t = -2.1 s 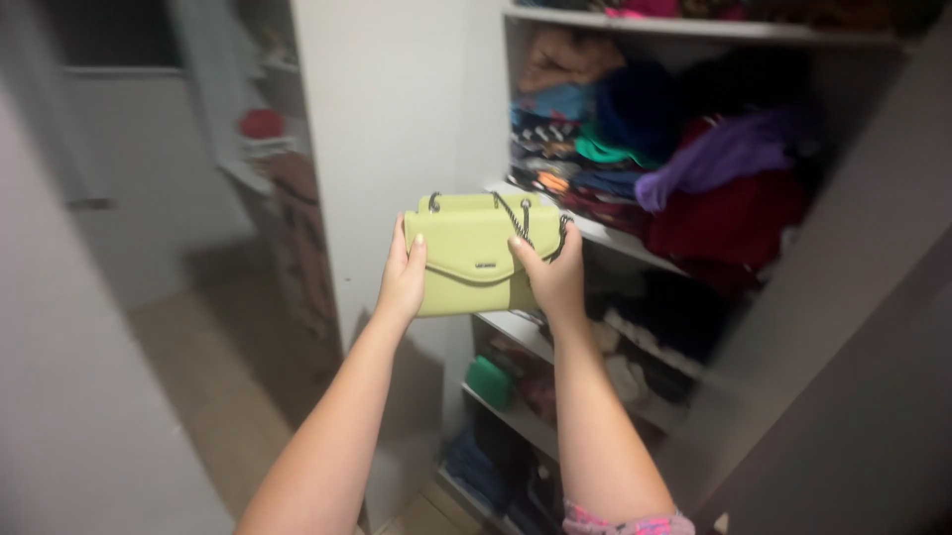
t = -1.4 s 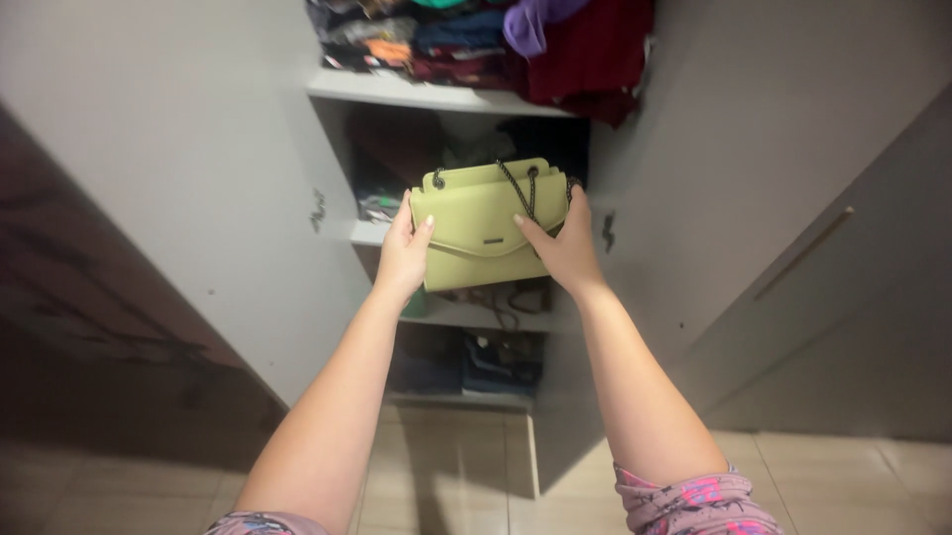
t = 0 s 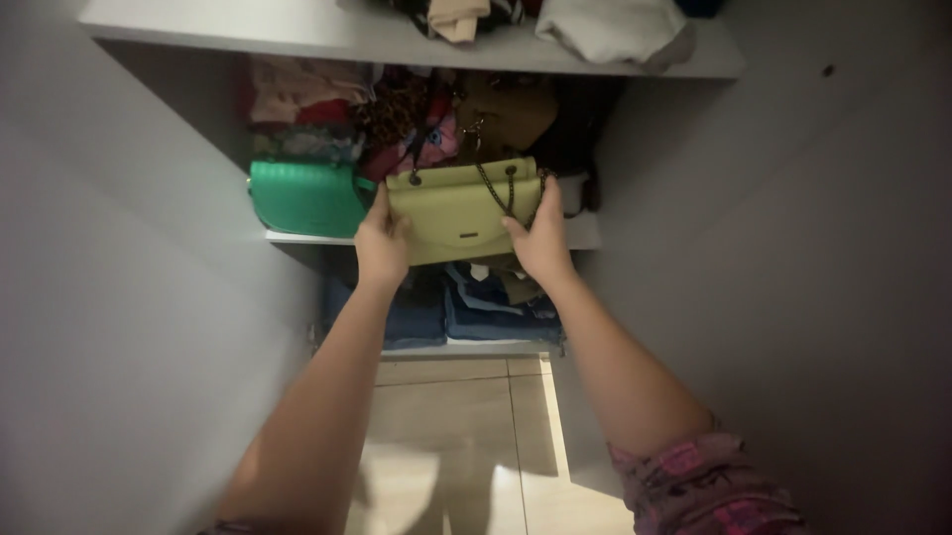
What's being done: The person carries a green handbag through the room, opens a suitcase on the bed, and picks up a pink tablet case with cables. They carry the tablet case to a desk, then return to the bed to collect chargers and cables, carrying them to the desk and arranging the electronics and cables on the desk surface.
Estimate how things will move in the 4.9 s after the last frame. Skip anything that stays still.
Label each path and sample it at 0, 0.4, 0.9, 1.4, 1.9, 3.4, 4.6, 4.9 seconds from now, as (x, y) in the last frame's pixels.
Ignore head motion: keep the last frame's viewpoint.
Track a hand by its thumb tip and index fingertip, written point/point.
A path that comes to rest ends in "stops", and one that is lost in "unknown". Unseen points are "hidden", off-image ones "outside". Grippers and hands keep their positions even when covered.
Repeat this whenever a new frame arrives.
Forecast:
light green handbag with chain strap: (463, 213) (461, 199) (463, 196) (464, 196) (466, 194) (451, 180) hidden hidden
left hand: (405, 219)/(382, 183) (404, 201)/(386, 165) (407, 202)/(387, 165) (408, 202)/(383, 171) (411, 205)/(399, 183) (684, 209)/(657, 206) outside outside
right hand: (507, 221)/(544, 173) (501, 211)/(540, 167) (544, 177)/(531, 176) (552, 204)/(554, 190) (512, 213)/(517, 191) (808, 203)/(762, 155) unknown

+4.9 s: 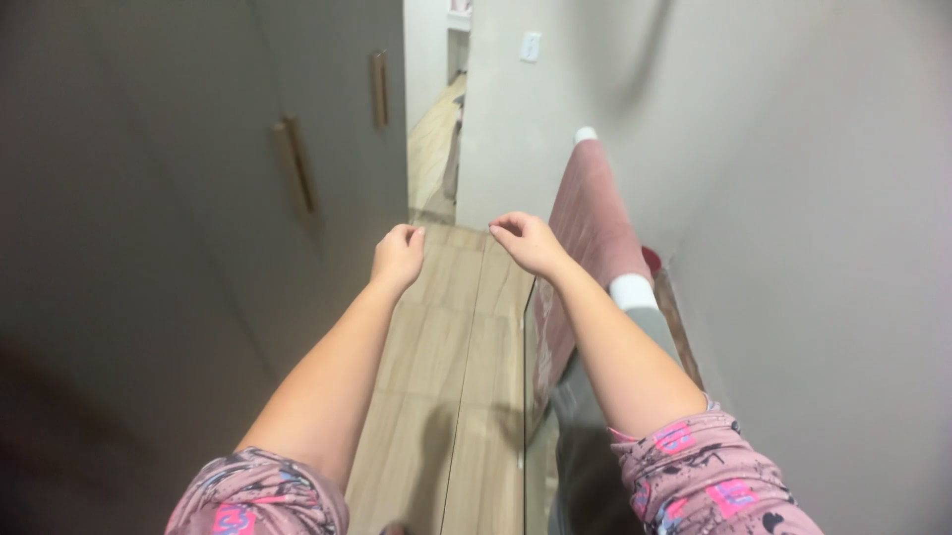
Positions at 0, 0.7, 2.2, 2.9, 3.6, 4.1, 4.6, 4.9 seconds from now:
left hand: (422, 227)/(417, 231) (425, 135)/(422, 139) (422, 38)/(418, 41) (381, 22)/(378, 28) (400, 22)/(398, 27) (417, 24)/(416, 28) (449, 15)/(449, 18) (465, 15)/(465, 18)
right hand: (491, 228)/(490, 224) (485, 129)/(486, 128) (437, 18)/(435, 21) outside (414, 5)/(413, 9) (449, 14)/(450, 18) (478, 3)/(479, 5) (493, 7)/(494, 9)

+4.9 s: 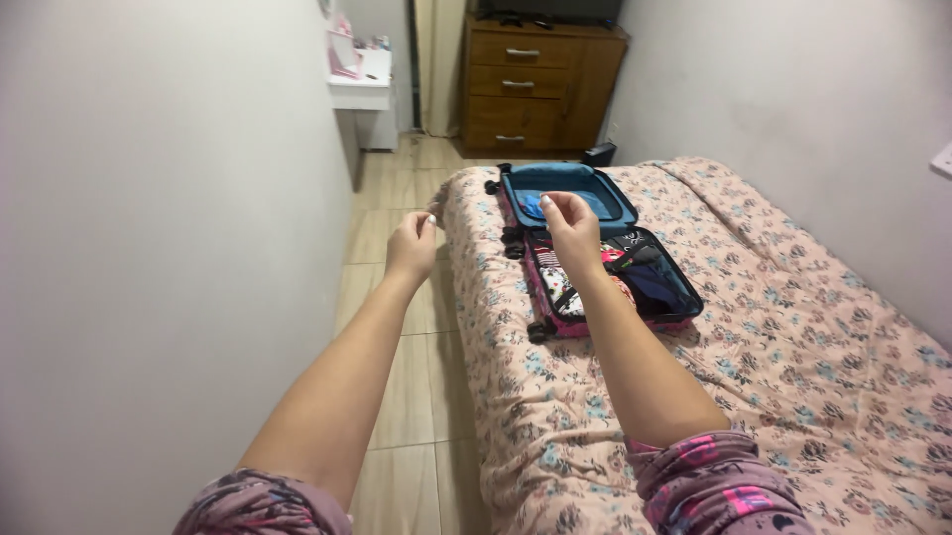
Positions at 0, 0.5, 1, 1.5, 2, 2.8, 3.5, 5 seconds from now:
left hand: (432, 219)/(430, 219) (478, 208)/(479, 207) (515, 218)/(517, 221) (552, 223)/(553, 227) (590, 195)/(594, 199) (729, 276)/(738, 284) outside outside
right hand: (545, 200)/(543, 198) (585, 218)/(586, 219) (613, 254)/(617, 254) (633, 252)/(637, 253) (664, 256)/(669, 259) (786, 475)/(805, 484) outside outside

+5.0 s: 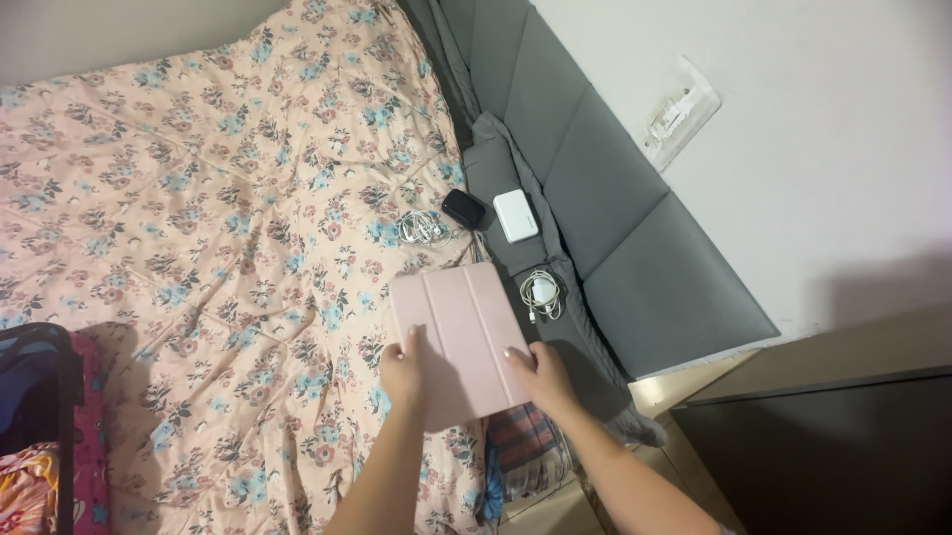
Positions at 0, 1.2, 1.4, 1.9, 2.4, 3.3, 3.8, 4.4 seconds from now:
pink tablet case: (463, 342) (411, 315) (430, 294) (498, 317) (640, 443) outside outside outside
white charger with coiled cable: (541, 293) (548, 275) (543, 245) (571, 331) (744, 511) outside outside outside
left hand: (414, 328)/(412, 349) (347, 308)/(360, 324) (363, 285)/(377, 302) (431, 286)/(441, 302) (571, 380)/(561, 390) outside/(920, 364) outside/(941, 251) (933, 138)/(894, 153)
right hand: (507, 353)/(526, 351) (530, 274)/(542, 255) (519, 251)/(547, 218) (543, 331)/(597, 278) (693, 497)/(765, 440) outside outside outside

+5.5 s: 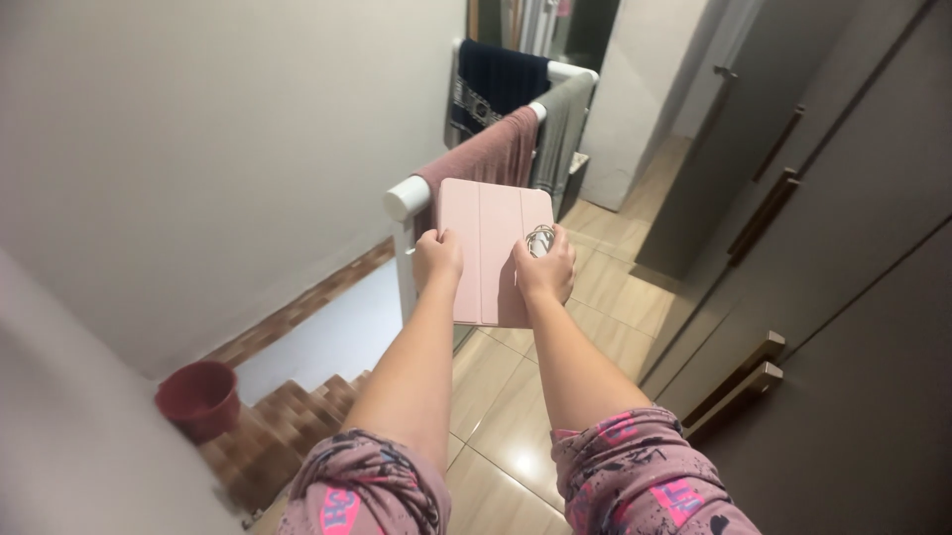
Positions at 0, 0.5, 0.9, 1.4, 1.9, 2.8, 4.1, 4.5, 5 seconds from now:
pink tablet case: (492, 253) (543, 219) (574, 177) (624, 127) (640, 98) (677, 69) (701, 79) (701, 75) (715, 69)
white charger with coiled cable: (540, 241) (584, 211) (612, 168) (660, 114) (668, 85) (702, 60) hidden hidden hidden
grey wardrobe door: hidden hidden hidden (757, 17) (757, 17) (757, 17) (815, 26) (808, 34) (791, 48)
left hand: (448, 232)/(446, 242) (509, 198)/(509, 208) (542, 157)/(541, 164) (599, 111)/(597, 119) (617, 86)/(614, 93) (664, 58)/(663, 59) (687, 68)/(689, 71) (687, 63)/(689, 66) (702, 57)/(707, 59)
right hand: (519, 243)/(555, 226) (564, 210)/(602, 201) (592, 167)/(631, 160) (642, 113)/(677, 106) (652, 87)/(683, 79) (693, 59)/(714, 54) (758, 73)/(762, 54) (759, 74)/(766, 60) (762, 83)/(780, 66)

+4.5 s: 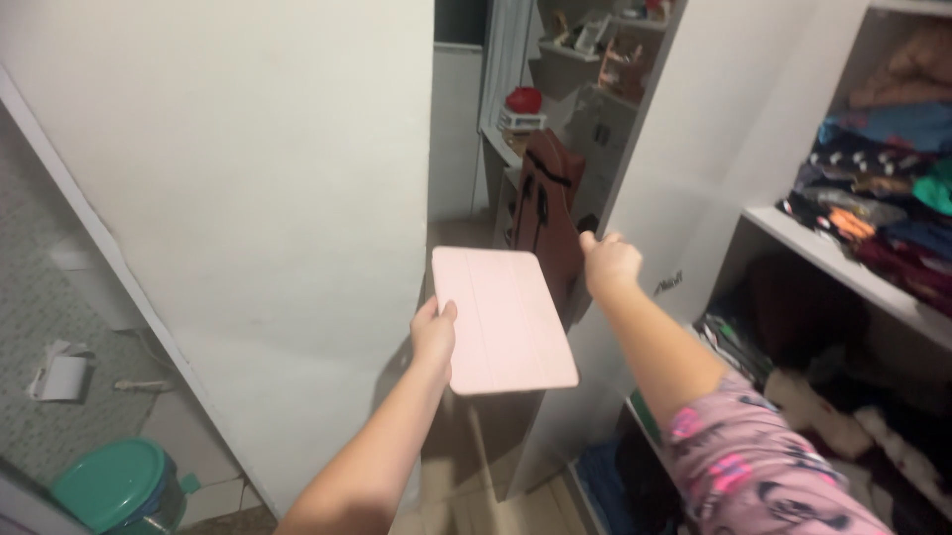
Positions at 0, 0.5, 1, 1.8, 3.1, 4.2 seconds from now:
pink tablet case: (500, 320) (533, 309) (555, 288) (550, 243) (525, 102) (497, 91)
white charger with coiled cable: hidden hidden (786, 351) (607, 235) (554, 87) (515, 80)
grey wardrobe door: (692, 201) (711, 260) (778, 253) (808, 237) hidden hidden
left hand: (451, 301)/(452, 293) (485, 286)/(492, 280) (508, 262)/(515, 257) (506, 212)/(511, 209) (500, 86)/(499, 89) (478, 81)/(481, 83)
right hand: (603, 273)/(596, 240) (671, 336)/(679, 284) (768, 368)/(793, 313) (598, 229)/(607, 214) (544, 91)/(552, 76) (508, 84)/(515, 76)

